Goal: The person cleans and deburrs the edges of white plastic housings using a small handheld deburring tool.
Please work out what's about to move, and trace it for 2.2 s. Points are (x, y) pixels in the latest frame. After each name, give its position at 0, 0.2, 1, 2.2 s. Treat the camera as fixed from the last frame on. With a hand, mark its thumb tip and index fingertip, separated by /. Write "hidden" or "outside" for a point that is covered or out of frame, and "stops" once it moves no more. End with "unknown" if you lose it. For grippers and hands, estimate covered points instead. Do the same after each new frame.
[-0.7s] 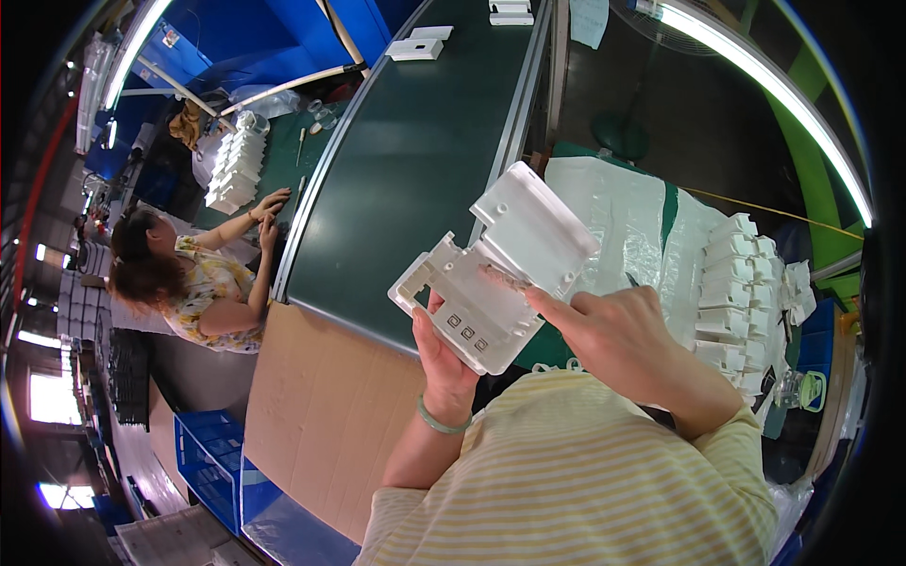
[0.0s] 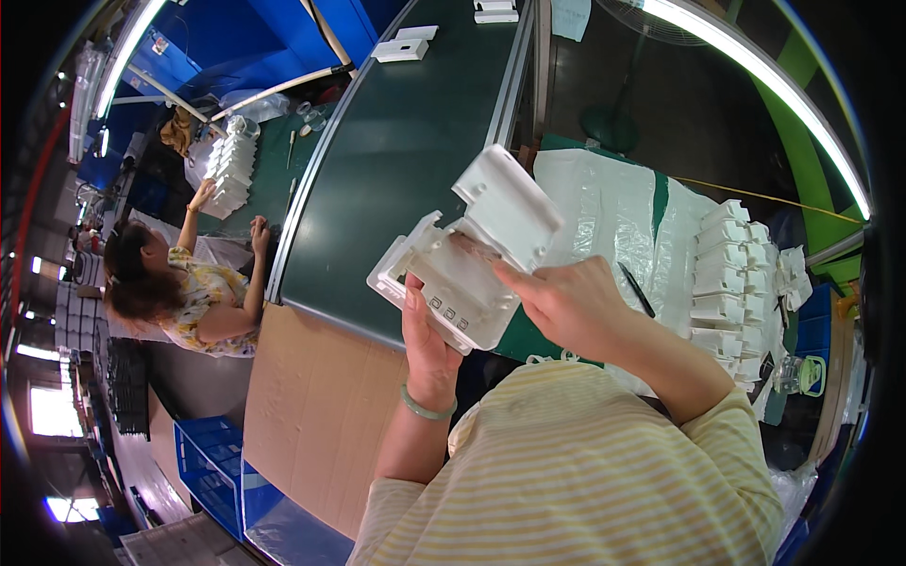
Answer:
white plastic housing: (467, 255) (478, 253) (490, 237) (494, 309)
thin reddish deburring tool: (484, 250) (488, 249) (605, 335) (605, 335)
black-handled knife tool: (637, 290) (637, 290) (631, 277) (624, 197)
left hand: (404, 291)/(436, 250) (407, 280)/(448, 246) (374, 280)/(436, 228) (376, 337)/(428, 277)
right hand: (536, 297)/(507, 269) (532, 290)/(508, 264) (621, 298)/(626, 281) (621, 151)/(602, 156)

